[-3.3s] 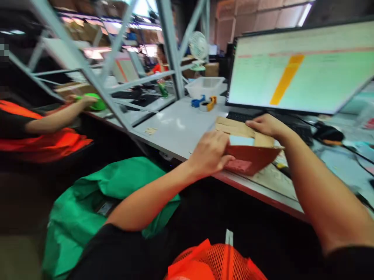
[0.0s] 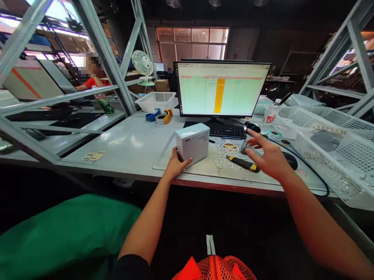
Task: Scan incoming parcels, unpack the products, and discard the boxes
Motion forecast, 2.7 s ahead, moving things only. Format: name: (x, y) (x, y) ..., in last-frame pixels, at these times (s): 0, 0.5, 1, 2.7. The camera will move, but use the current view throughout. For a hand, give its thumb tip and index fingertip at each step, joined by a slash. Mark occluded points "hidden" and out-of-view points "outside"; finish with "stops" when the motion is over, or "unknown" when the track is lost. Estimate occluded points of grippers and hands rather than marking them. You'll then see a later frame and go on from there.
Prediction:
grey barcode scanner: (248, 147) (249, 147) (247, 156) (259, 147)
left hand: (191, 158)/(180, 147) (193, 151)/(186, 134) (194, 157)/(172, 139) (193, 160)/(185, 147)
right hand: (249, 156)/(248, 136) (250, 155)/(252, 150) (248, 164)/(246, 156) (229, 149)/(227, 142)

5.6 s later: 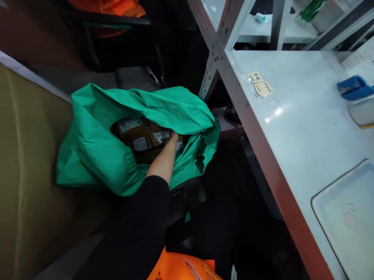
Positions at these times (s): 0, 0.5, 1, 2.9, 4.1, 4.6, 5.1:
brown cardboard shipping box: (169, 142) (162, 149) (153, 159) outside outside outside outside

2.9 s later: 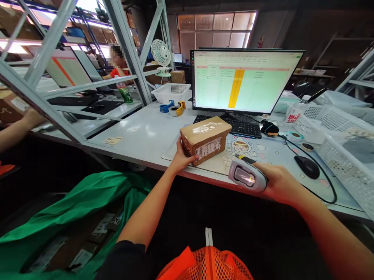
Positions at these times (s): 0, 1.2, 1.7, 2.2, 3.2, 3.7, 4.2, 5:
grey barcode scanner: (248, 177) (274, 154) stops
black and yellow utility knife: (245, 159) (245, 159) (245, 159) (250, 154) (225, 153) (224, 176) (249, 153) (238, 153)
brown cardboard shipping box: (205, 140) (199, 141) (200, 140) (200, 142) (199, 145) (194, 148) (194, 146) (197, 148)
left hand: (199, 156)/(182, 133) (193, 151)/(179, 135) (193, 152)/(178, 135) unknown
right hand: (250, 183)/(250, 177) (243, 134)/(244, 133) (235, 133)/(236, 130) (249, 158)/(249, 154) (224, 154)/(221, 139) (228, 175)/(226, 159) (235, 137)/(239, 143) (229, 140)/(238, 148)

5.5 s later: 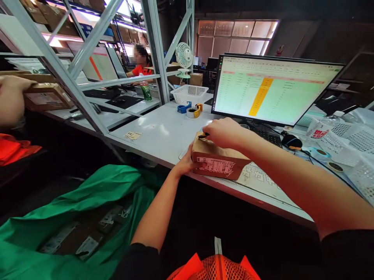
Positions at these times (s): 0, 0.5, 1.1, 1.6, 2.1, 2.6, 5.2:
black and yellow utility knife: (206, 136) (202, 137) (292, 166) (277, 179) stops
left hand: (206, 164)/(201, 142) (205, 165)/(201, 144) (207, 161)/(196, 136) (230, 157)/(226, 150) (230, 160)/(227, 155) (230, 156)/(227, 144) unknown
right hand: (208, 138)/(208, 138) (206, 139)/(206, 138) (281, 163)/(283, 164) (255, 145)/(251, 141) (227, 128)/(229, 131) (223, 129)/(227, 139) unknown

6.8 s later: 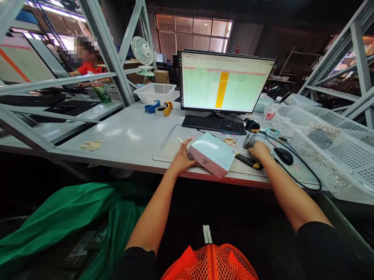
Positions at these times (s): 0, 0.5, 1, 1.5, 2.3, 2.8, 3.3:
grey barcode scanner: (251, 142) (253, 143) (254, 144) (260, 149) stops
white and pink product box: (212, 154) (212, 155) (202, 150) (196, 147) (195, 148) hidden hidden
left hand: (199, 161)/(192, 139) (199, 163)/(193, 142) (196, 159)/(182, 139) (186, 146)/(179, 138) (177, 145)/(179, 138) (191, 151)/(188, 146) (188, 149)/(185, 149)

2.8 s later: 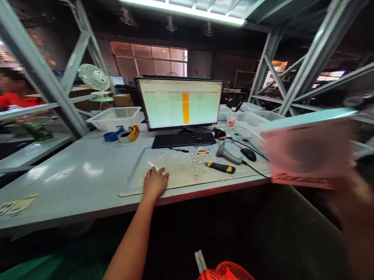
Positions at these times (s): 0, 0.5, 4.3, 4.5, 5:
left hand: (166, 174)/(162, 169) (162, 173)/(160, 173) outside outside outside

